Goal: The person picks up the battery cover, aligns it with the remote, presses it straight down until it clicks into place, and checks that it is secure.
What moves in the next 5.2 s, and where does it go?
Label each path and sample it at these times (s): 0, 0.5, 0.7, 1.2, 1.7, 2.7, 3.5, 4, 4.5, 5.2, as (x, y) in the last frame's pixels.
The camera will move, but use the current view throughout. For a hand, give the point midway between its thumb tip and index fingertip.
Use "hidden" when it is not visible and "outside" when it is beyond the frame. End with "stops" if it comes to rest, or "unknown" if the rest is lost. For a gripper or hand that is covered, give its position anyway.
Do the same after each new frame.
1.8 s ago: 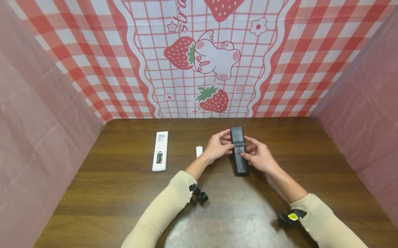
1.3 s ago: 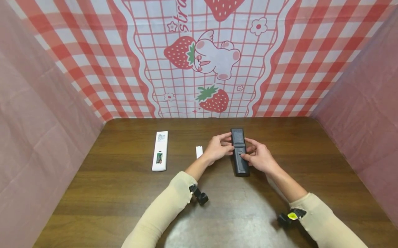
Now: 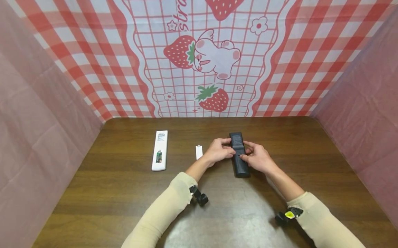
left hand: (237, 146) (237, 146) (237, 146) (238, 147) (236, 145) (231, 141) (223, 137) (220, 137) (215, 136) (207, 136)
right hand: (245, 149) (245, 149) (245, 149) (245, 149) (244, 150) (243, 144) (239, 144) (236, 144) (233, 144) (228, 145)

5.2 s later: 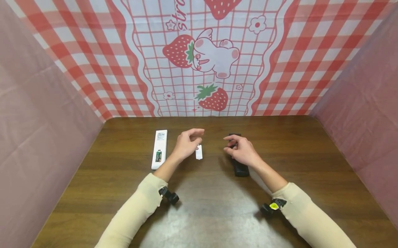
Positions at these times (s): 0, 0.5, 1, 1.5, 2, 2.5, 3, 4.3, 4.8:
left hand: (206, 135) (200, 135) (195, 133) (189, 132) (183, 133) (179, 132) (175, 129) (167, 127) (167, 128)
right hand: (228, 144) (225, 143) (222, 142) (219, 143) (216, 143) (213, 143) (208, 143) (200, 142) (199, 145)

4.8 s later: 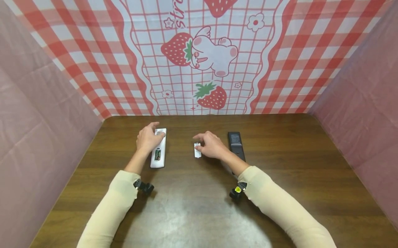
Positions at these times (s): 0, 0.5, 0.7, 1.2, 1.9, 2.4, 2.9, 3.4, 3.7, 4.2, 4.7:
left hand: (166, 127) (165, 130) (164, 131) (164, 132) stops

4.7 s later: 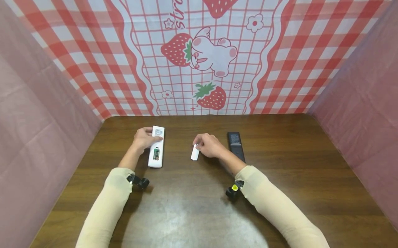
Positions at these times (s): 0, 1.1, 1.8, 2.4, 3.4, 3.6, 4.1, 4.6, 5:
white remote control: (157, 147) (157, 145) (159, 144) (159, 142) (163, 143) (164, 142) (167, 142) (172, 141) (174, 141)
white battery cover: (195, 153) (193, 151) (192, 150) (192, 149) (196, 148) (198, 148) (202, 147) (207, 146) (210, 145)
left hand: (162, 134) (161, 132) (162, 131) (162, 129) (166, 129) (167, 129) (171, 128) (174, 127) (177, 126)
right hand: (199, 146) (197, 144) (196, 143) (196, 142) (200, 142) (202, 141) (206, 140) (211, 139) (216, 139)

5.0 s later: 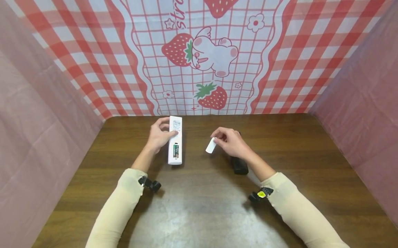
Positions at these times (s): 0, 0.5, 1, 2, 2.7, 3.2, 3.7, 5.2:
white remote control: (175, 141) (179, 140) (182, 139) (191, 140) (194, 140) (198, 139) (200, 138) (203, 140)
white battery cover: (211, 145) (217, 144) (219, 141) (218, 142) (216, 141) (213, 142) (212, 143) (207, 148)
left hand: (178, 126) (181, 125) (185, 125) (193, 125) (196, 125) (199, 124) (202, 124) (206, 125)
right hand: (217, 139) (222, 138) (225, 135) (223, 135) (221, 134) (219, 135) (217, 136) (212, 141)

